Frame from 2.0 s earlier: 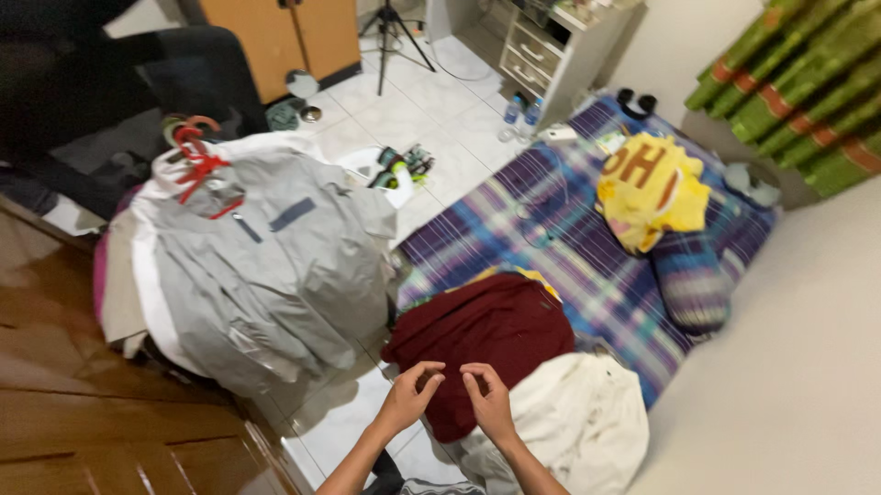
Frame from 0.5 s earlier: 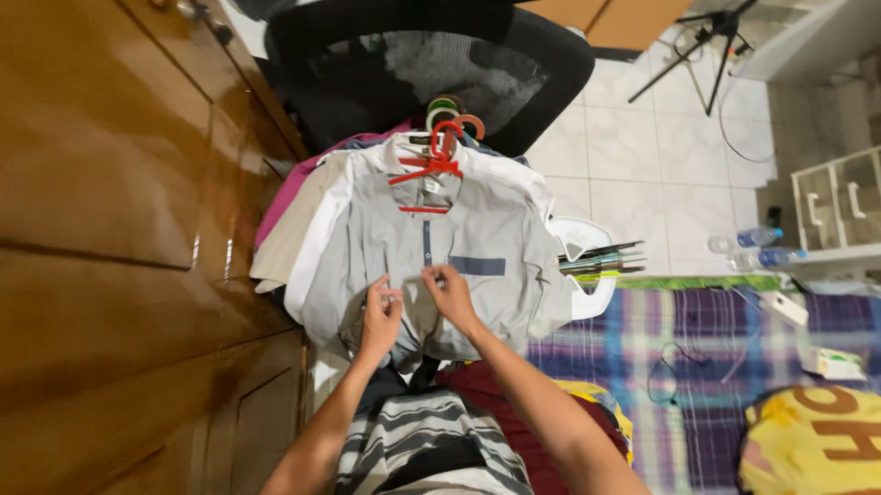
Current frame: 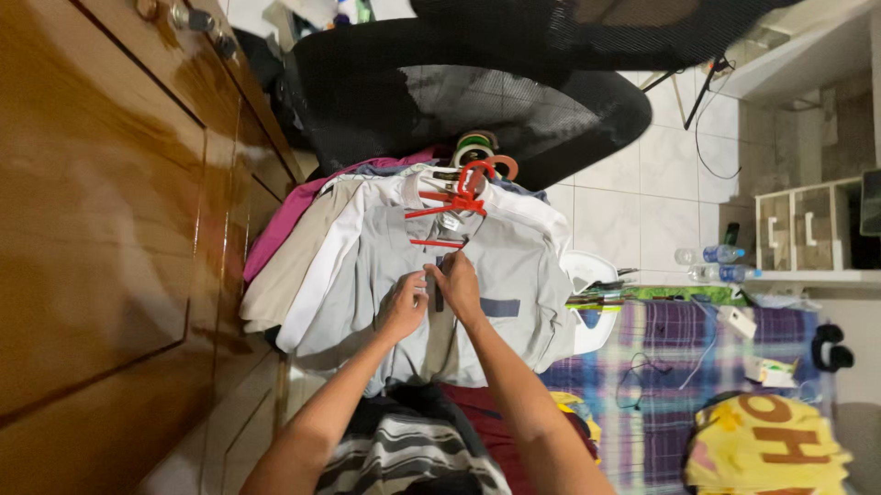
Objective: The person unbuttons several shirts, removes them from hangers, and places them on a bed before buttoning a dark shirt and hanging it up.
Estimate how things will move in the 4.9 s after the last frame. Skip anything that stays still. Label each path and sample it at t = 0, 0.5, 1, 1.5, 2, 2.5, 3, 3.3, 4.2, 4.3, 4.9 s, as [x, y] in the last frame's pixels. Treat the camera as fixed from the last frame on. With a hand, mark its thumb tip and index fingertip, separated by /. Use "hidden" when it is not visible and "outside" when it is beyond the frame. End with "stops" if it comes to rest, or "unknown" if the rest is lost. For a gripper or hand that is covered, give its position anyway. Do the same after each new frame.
left hand: [422, 295]/[421, 273] [427, 289]/[423, 270] [437, 276]/[434, 263] [438, 278]/[434, 274] [429, 277]/[434, 273] [426, 274]/[427, 271] [429, 283]/[428, 274] [441, 305]/[434, 286] [437, 300]/[435, 295] [437, 300]/[435, 296] [431, 285]/[424, 267]
right hand: [428, 268]/[448, 266] [443, 272]/[445, 268] [445, 277]/[448, 272] [445, 280]/[450, 279] [445, 277]/[440, 279] [439, 297]/[451, 289] [449, 295]/[453, 295] [448, 297]/[451, 295] [448, 299]/[449, 298] [448, 300]/[444, 301] [456, 290]/[457, 289]

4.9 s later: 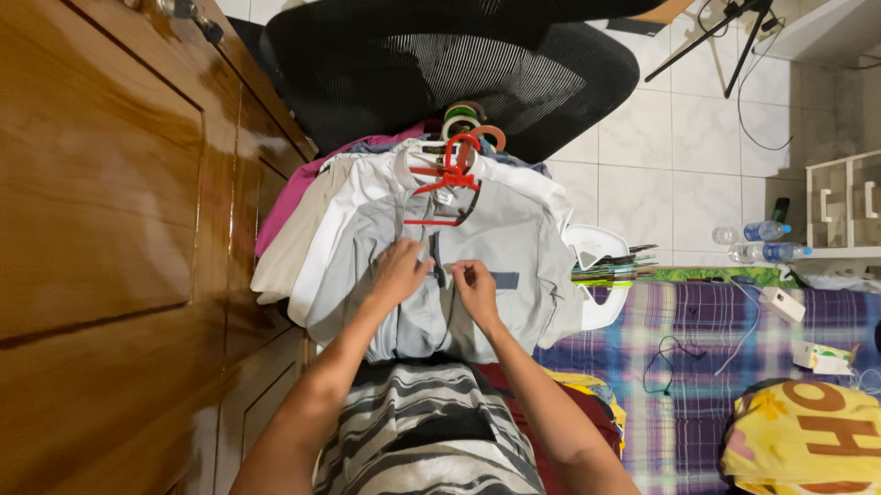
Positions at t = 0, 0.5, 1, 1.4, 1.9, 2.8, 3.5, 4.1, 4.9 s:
grey shirt with dark pocket trim: [440, 272] [433, 278] [433, 279] [429, 281] [434, 295] [403, 292] [403, 292] [403, 292] [421, 323]
bright red plastic hanger: [452, 184] [437, 192] [454, 208] [454, 255] [452, 289] [518, 361] [668, 346] [666, 341] [603, 295]
left hand: [431, 262]/[423, 245] [378, 238]/[362, 207] [357, 221]/[369, 213] [342, 208]/[345, 201] [407, 251]/[403, 217] [501, 342]/[503, 331] [625, 351]/[632, 346] [571, 334]/[576, 314] [582, 326]/[587, 318]
right hand: [455, 267]/[456, 267] [433, 210]/[448, 175] [458, 203]/[469, 195] [479, 216]/[479, 218] [466, 254]/[450, 264] [545, 346]/[573, 318] [689, 351]/[698, 333] [657, 331]/[662, 317] [599, 304]/[610, 291]

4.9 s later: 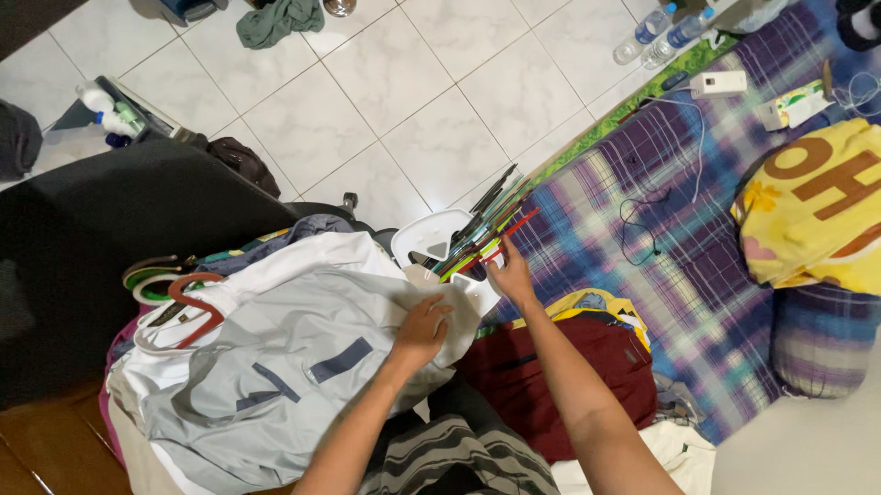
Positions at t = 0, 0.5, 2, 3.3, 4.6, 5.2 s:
grey shirt with dark pocket trim: [296, 382] [298, 367] [274, 383] outside outside [596, 461]
bright red plastic hanger: [501, 241] [505, 225] [504, 173] stops
left hand: [444, 323]/[450, 308] [421, 327]/[427, 317] [171, 395]/[153, 383] outside outside [629, 437]/[627, 423]
right hand: [492, 260]/[506, 234] [483, 250]/[505, 220] [295, 362]/[291, 356] outside outside [651, 486]/[640, 479]

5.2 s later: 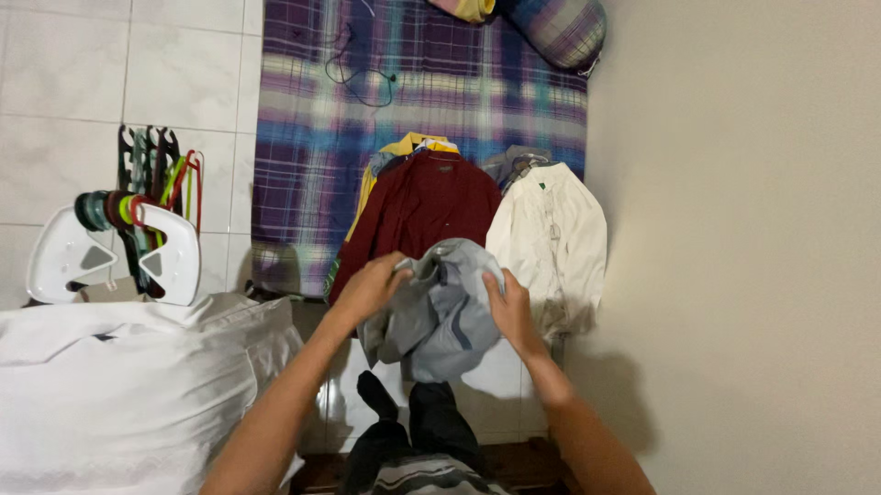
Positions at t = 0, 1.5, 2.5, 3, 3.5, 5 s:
grey shirt with dark pocket trim: [440, 309] outside stops
white band-collar shirt: [131, 406] [131, 406] [131, 406] [131, 406] [131, 406] [219, 385]
left hand: [411, 272]/[406, 262] [420, 303]/[417, 286] outside outside outside outside
right hand: [485, 276]/[488, 277] [439, 275]/[435, 270] outside outside outside outside

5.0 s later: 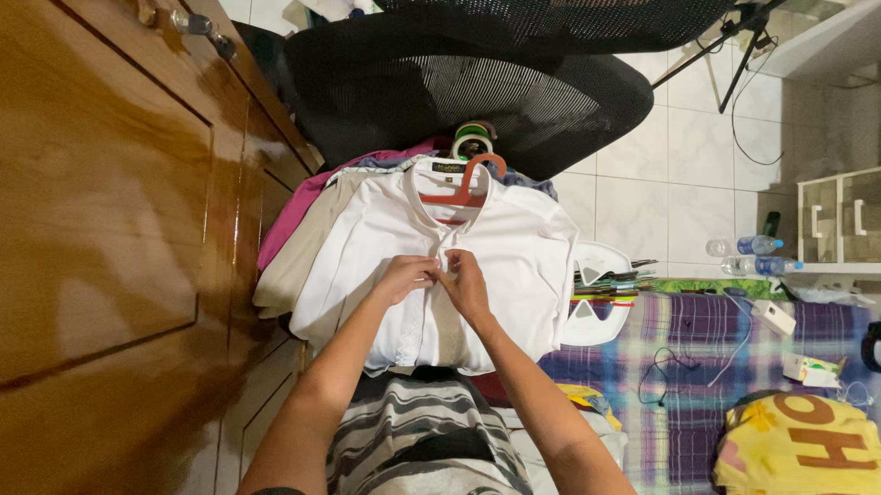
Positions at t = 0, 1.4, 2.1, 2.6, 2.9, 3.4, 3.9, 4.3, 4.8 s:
left hand: [432, 262]/[437, 263] [434, 264]/[431, 264] [436, 265]/[431, 265] [440, 264]/[437, 265] [442, 268]/[438, 264] [436, 292]/[434, 283] stops
right hand: [437, 271]/[450, 254] [441, 264]/[443, 263] [442, 261]/[443, 263] [447, 256]/[444, 263] [447, 255]/[450, 266] [472, 261]/[475, 255] [451, 292]/[466, 278] [440, 288]/[444, 289] [442, 282]/[446, 284]

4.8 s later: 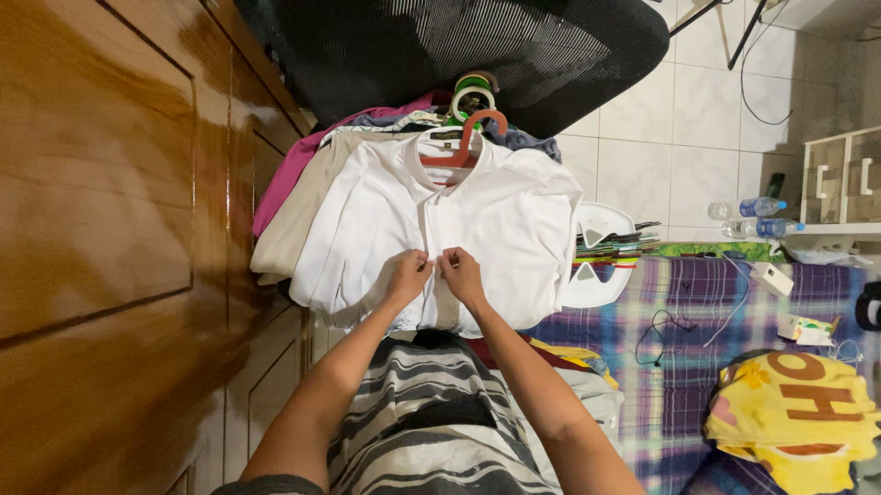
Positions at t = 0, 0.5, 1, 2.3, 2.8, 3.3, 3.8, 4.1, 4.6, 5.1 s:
left hand: [430, 263]/[425, 259] [430, 264]/[424, 260] [430, 262]/[426, 261] [435, 299]/[429, 285] [419, 292]/[415, 290] stops
right hand: [440, 256]/[444, 257] [433, 265]/[440, 261] [437, 259]/[445, 257] [441, 285]/[441, 293] [439, 289]/[439, 294] [428, 297]/[433, 290] [425, 296]/[431, 291] [428, 291]/[435, 293] [428, 290]/[431, 292] [427, 291]/[423, 301]

